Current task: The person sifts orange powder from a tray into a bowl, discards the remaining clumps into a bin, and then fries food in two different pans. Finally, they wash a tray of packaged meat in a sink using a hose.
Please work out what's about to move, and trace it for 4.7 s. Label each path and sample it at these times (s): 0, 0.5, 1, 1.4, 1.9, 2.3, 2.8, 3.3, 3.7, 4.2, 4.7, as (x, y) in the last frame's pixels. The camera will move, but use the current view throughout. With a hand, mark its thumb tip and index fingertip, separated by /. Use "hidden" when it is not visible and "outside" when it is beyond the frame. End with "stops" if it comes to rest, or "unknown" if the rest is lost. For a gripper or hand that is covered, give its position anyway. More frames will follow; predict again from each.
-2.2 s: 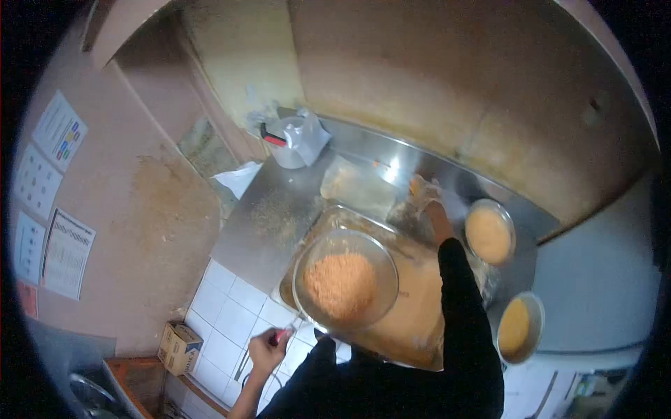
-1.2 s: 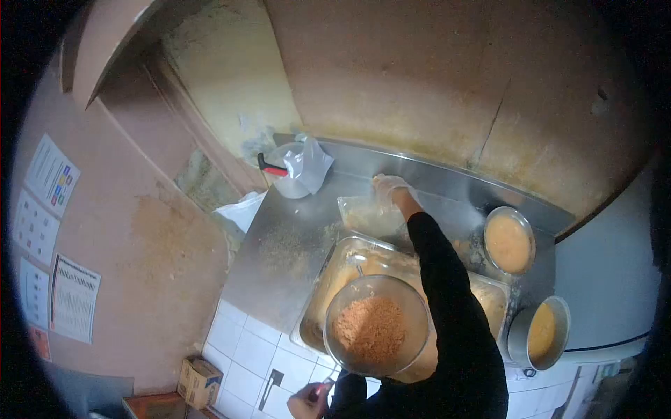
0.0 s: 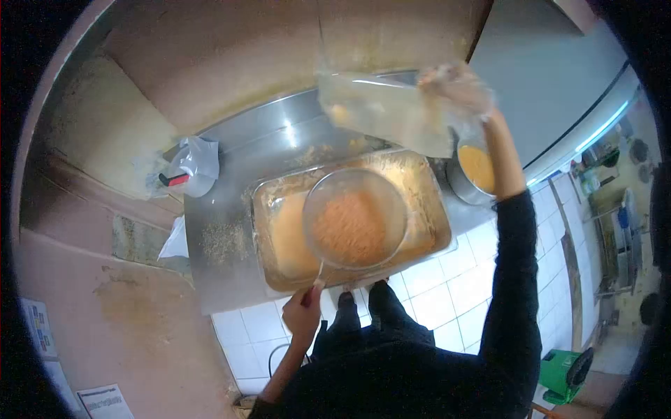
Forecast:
round mesh sieve with red handle: (354, 220) (533, 266) (581, 336) (603, 352) (608, 358) (604, 359) (592, 362) (591, 364) (591, 361) (591, 364) (606, 357)
clear plastic bag: (384, 112) (581, 254) (597, 345) (600, 382) (602, 367) hidden hidden hidden hidden hidden hidden
left hand: (318, 288)/(311, 289) (484, 304)/(472, 298) (564, 334)/(560, 332) (593, 351)/(592, 349) (605, 355)/(604, 352) (603, 359)/(602, 358) (591, 362)/(592, 360) (590, 363)/(590, 363) (587, 367)/(587, 366) (590, 365)/(589, 365) (602, 361)/(600, 362)
right hand: (432, 91)/(430, 84) (605, 262)/(605, 258) (601, 361)/(600, 361) (598, 394)/(597, 395) (600, 375)/(599, 377) (594, 367)/(592, 369) (583, 370)/(582, 374) stops

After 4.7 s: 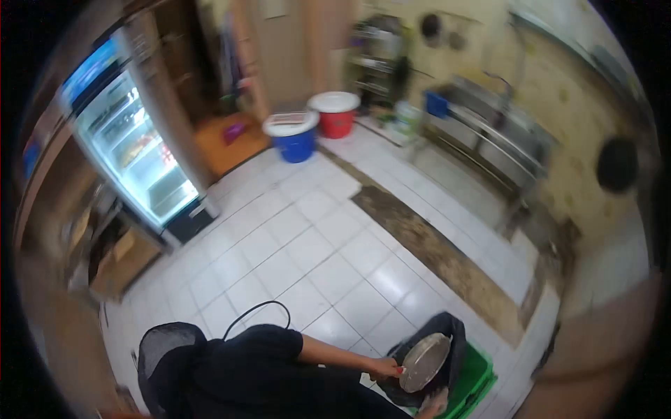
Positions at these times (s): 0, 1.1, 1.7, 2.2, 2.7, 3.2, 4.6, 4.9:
round mesh sieve with red handle: (425, 362) (60, 255) (49, 235) hidden hidden hidden hidden hidden
left hand: (403, 374)/(387, 378) (66, 273)/(71, 275) (55, 249)/(58, 250) unknown
right hand: (447, 390)/(444, 386) (176, 241)/(176, 243) (136, 242)/(137, 244) (124, 242)/(126, 245) (113, 242)/(113, 246) (119, 215)/(121, 216) outside outside

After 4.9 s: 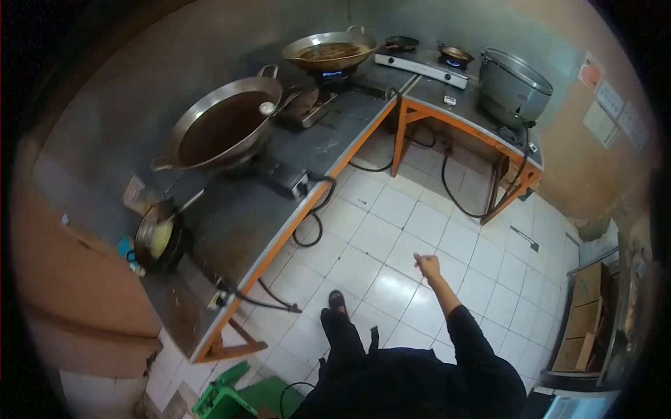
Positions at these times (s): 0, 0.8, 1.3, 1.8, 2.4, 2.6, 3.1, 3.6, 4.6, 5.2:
small long-handled mesh skimmer: (301, 103) (301, 103) (301, 103) (301, 103) (298, 85) (305, 67) (339, 51) (329, 54) (341, 25) (327, 39)
left hand: (269, 394)/(267, 393) (340, 186)/(338, 194) (354, 158)/(354, 170) (368, 171)/(377, 182) (352, 116)/(355, 118) (350, 118)/(352, 119) (351, 122)/(353, 126) (354, 120)/(355, 125) (358, 118)/(357, 125) (362, 123)/(360, 128)
right hand: (415, 257)/(414, 263) (441, 92)/(442, 92) (446, 73)/(448, 77) (382, 71)/(381, 75) (337, 76)/(340, 79) (353, 54)/(359, 62) (362, 32)/(369, 33) (352, 43)/(352, 43) (359, 16)/(363, 17) (350, 24)/(354, 27)

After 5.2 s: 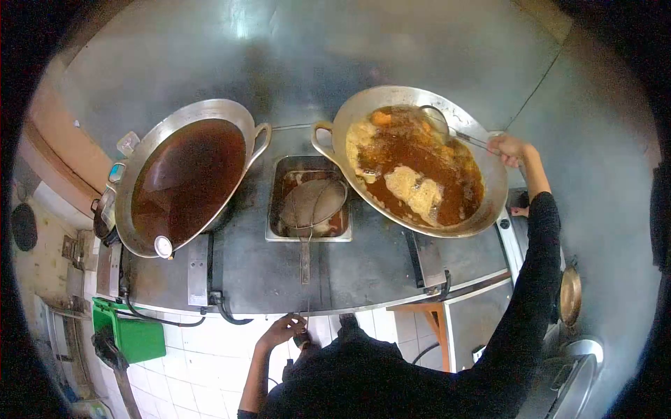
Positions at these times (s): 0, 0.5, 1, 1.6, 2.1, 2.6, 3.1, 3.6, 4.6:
small long-handled mesh skimmer: (442, 128) (420, 147) (479, 146) (449, 181) (437, 161) (439, 159) (497, 174) (450, 202) (440, 167)
right hand: (491, 143)/(494, 154) (471, 152)/(472, 151) (532, 173)/(529, 172) (502, 189)/(496, 193) (471, 169)/(464, 172) (502, 162)/(494, 163) (544, 174)/(545, 174) (505, 206)/(500, 217) (492, 181)/(482, 180)

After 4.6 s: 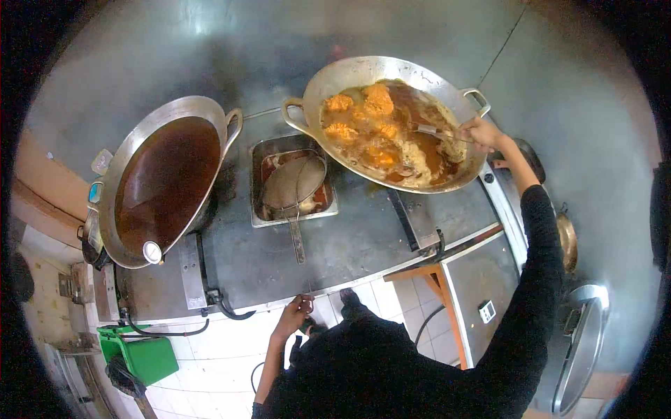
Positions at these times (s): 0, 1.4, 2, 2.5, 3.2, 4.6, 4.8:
small long-handled mesh skimmer: (417, 127) (465, 136) (577, 205) (586, 258) (571, 248) (576, 250) (579, 248)
left hand: (306, 306)/(311, 302) (324, 338)/(322, 336) (404, 314)/(399, 312) (422, 300)/(417, 299) (416, 282)/(412, 283) (424, 284)/(422, 285) (424, 283)/(421, 284)
right hand: (471, 134)/(461, 135) (502, 191)/(501, 185) (566, 260)/(569, 255) (577, 279)/(578, 280) (565, 271)/(566, 272) (570, 281)/(569, 283) (573, 280)/(576, 280)

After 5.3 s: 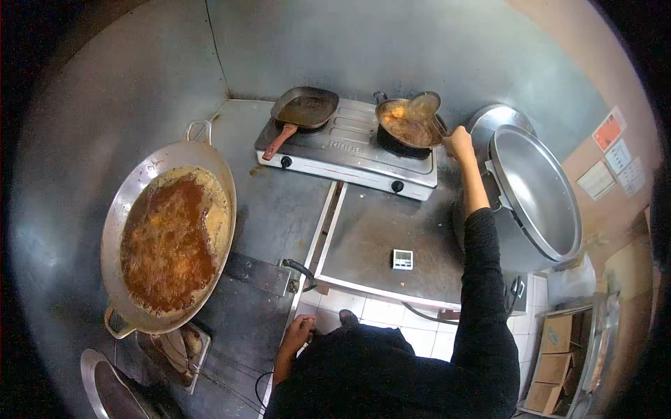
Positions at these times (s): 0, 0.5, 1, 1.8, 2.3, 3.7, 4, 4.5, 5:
small long-handled mesh skimmer: (427, 111) (428, 109) (412, 114) (413, 122) (416, 124) (401, 113) (415, 111) (422, 133) (434, 127)
right hand: (447, 137)/(453, 141) (449, 136)/(453, 135) (440, 148)/(441, 151) (442, 158)/(443, 160) (444, 157)/(441, 157) (439, 153)/(440, 152) (448, 149)/(449, 151) (440, 159)/(443, 163) (451, 157)/(453, 156)

